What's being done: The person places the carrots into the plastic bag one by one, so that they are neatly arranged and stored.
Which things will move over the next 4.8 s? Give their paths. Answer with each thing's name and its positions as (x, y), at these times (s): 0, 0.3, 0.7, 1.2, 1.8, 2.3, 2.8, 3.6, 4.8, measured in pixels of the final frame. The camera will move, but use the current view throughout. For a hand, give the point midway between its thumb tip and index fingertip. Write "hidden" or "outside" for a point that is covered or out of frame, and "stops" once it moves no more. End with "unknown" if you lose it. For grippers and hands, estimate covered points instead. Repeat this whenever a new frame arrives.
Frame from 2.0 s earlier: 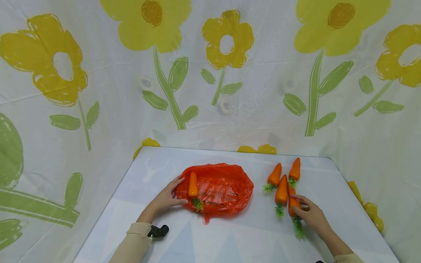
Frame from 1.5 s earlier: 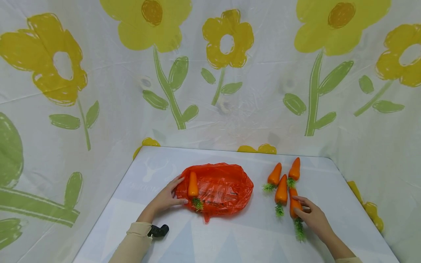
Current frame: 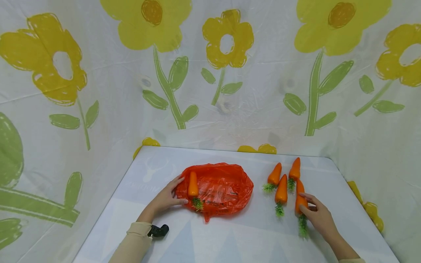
orange toy carrot: (301, 201) (300, 199) (298, 197) (295, 196) (289, 196) (284, 196) (280, 194) (276, 192) (263, 193)
right hand: (299, 199) (298, 197) (296, 197) (292, 196) (287, 195) (281, 194) (278, 193) (273, 193) (260, 194)

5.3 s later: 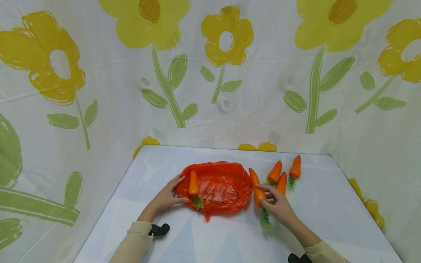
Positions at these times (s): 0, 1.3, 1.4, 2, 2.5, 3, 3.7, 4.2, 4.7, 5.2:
orange toy carrot: (259, 191) (247, 191) (245, 191) (241, 191) (236, 190) (231, 189) (226, 189) (221, 188) (216, 188) (212, 186)
right hand: (256, 194) (245, 194) (244, 194) (239, 194) (234, 192) (229, 191) (223, 190) (218, 189) (213, 188) (208, 186)

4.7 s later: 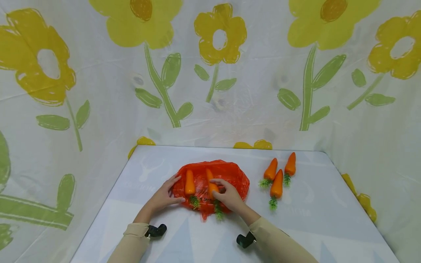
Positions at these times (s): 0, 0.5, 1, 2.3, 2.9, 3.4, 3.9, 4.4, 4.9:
orange toy carrot: (212, 187) (208, 185) (204, 184) (199, 184) stops
right hand: (209, 187) (204, 186) (200, 185) (193, 187) (195, 185) (197, 186) (201, 186) (205, 187) (211, 187)

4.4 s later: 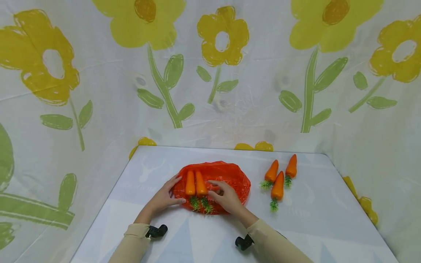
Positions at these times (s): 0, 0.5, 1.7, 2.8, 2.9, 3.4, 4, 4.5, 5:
right hand: (206, 188) (212, 188) (227, 187) (240, 188) (242, 188) (248, 185) (256, 182) (261, 183) (269, 184)

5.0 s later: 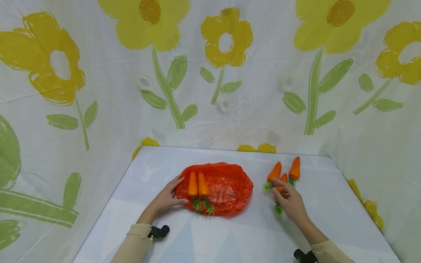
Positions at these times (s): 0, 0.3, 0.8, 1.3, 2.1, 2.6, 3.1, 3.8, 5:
orange toy carrot: (282, 185) (282, 185) (282, 185) (281, 190) (283, 190) (284, 193) (285, 193) (286, 193) (282, 189)
right hand: (272, 186) (277, 187) (280, 188) (279, 191) (278, 194) (280, 198) (280, 198) (281, 197) (280, 194)

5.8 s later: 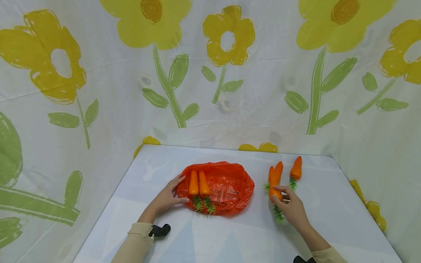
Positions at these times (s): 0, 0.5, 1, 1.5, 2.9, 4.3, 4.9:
orange toy carrot: (275, 187) (268, 187) (262, 187) (255, 186) (241, 187) (223, 187) (218, 186)
right hand: (272, 192) (266, 194) (260, 195) (254, 195) (240, 196) (220, 195) (214, 191)

